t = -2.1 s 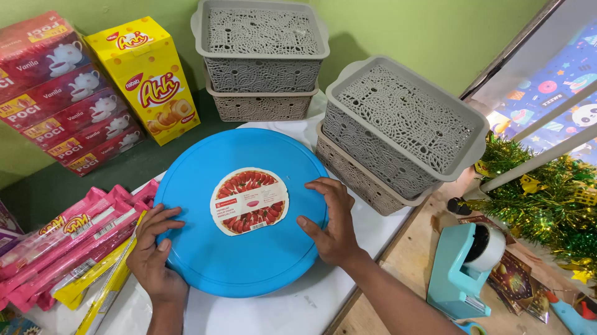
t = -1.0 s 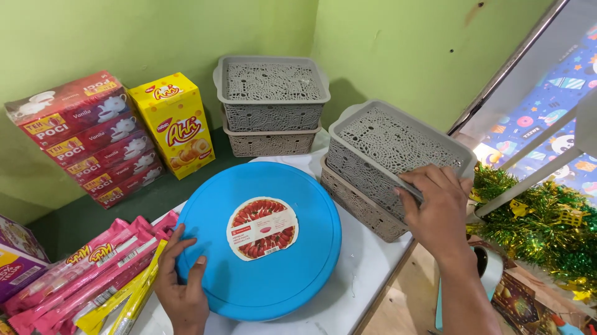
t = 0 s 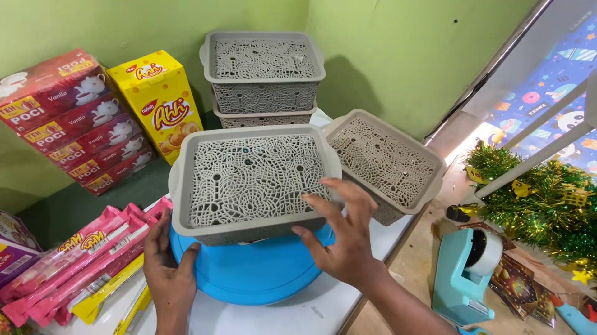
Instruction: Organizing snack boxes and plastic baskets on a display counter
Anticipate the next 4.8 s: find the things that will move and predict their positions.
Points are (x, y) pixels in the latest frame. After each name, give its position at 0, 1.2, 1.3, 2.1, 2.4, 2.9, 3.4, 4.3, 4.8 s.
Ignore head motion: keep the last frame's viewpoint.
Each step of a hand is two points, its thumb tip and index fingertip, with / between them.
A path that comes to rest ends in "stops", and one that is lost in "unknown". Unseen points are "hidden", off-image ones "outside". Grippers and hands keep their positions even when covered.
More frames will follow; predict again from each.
left hand: (196, 244)/(165, 216) (195, 243)/(185, 217) stops
right hand: (297, 225)/(305, 198) (314, 226)/(326, 194) stops

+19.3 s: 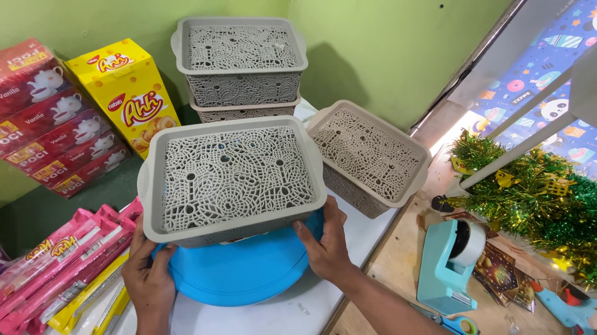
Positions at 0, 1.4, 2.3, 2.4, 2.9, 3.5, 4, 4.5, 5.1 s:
left hand: (170, 246)/(158, 220) (169, 246)/(158, 219) (169, 247)/(163, 223) (169, 245)/(162, 221) (169, 246)/(172, 226) (170, 246)/(172, 228) (169, 246)/(172, 227) (169, 246)/(172, 227) (174, 251)/(176, 238)

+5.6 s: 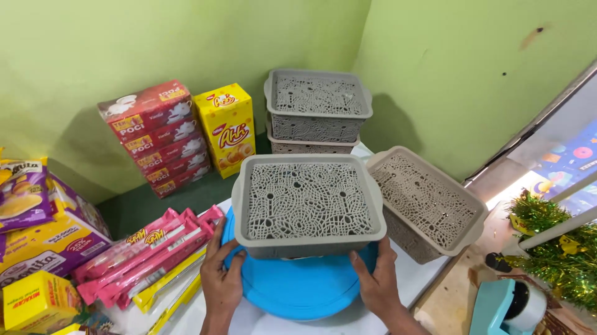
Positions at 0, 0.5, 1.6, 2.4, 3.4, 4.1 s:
yellow Ahh snack box: (228, 131) (228, 131) (228, 131) (267, 76) (323, 125) (313, 124)
left hand: (241, 252)/(243, 235) (242, 253)/(242, 235) (233, 143)/(218, 105) (263, 52)/(248, 5) (328, 122)/(305, 42) (234, 324)/(218, 334)
right hand: (354, 250)/(368, 217) (355, 251)/(366, 221) (353, 253)/(364, 227) (355, 259)/(370, 228) stops

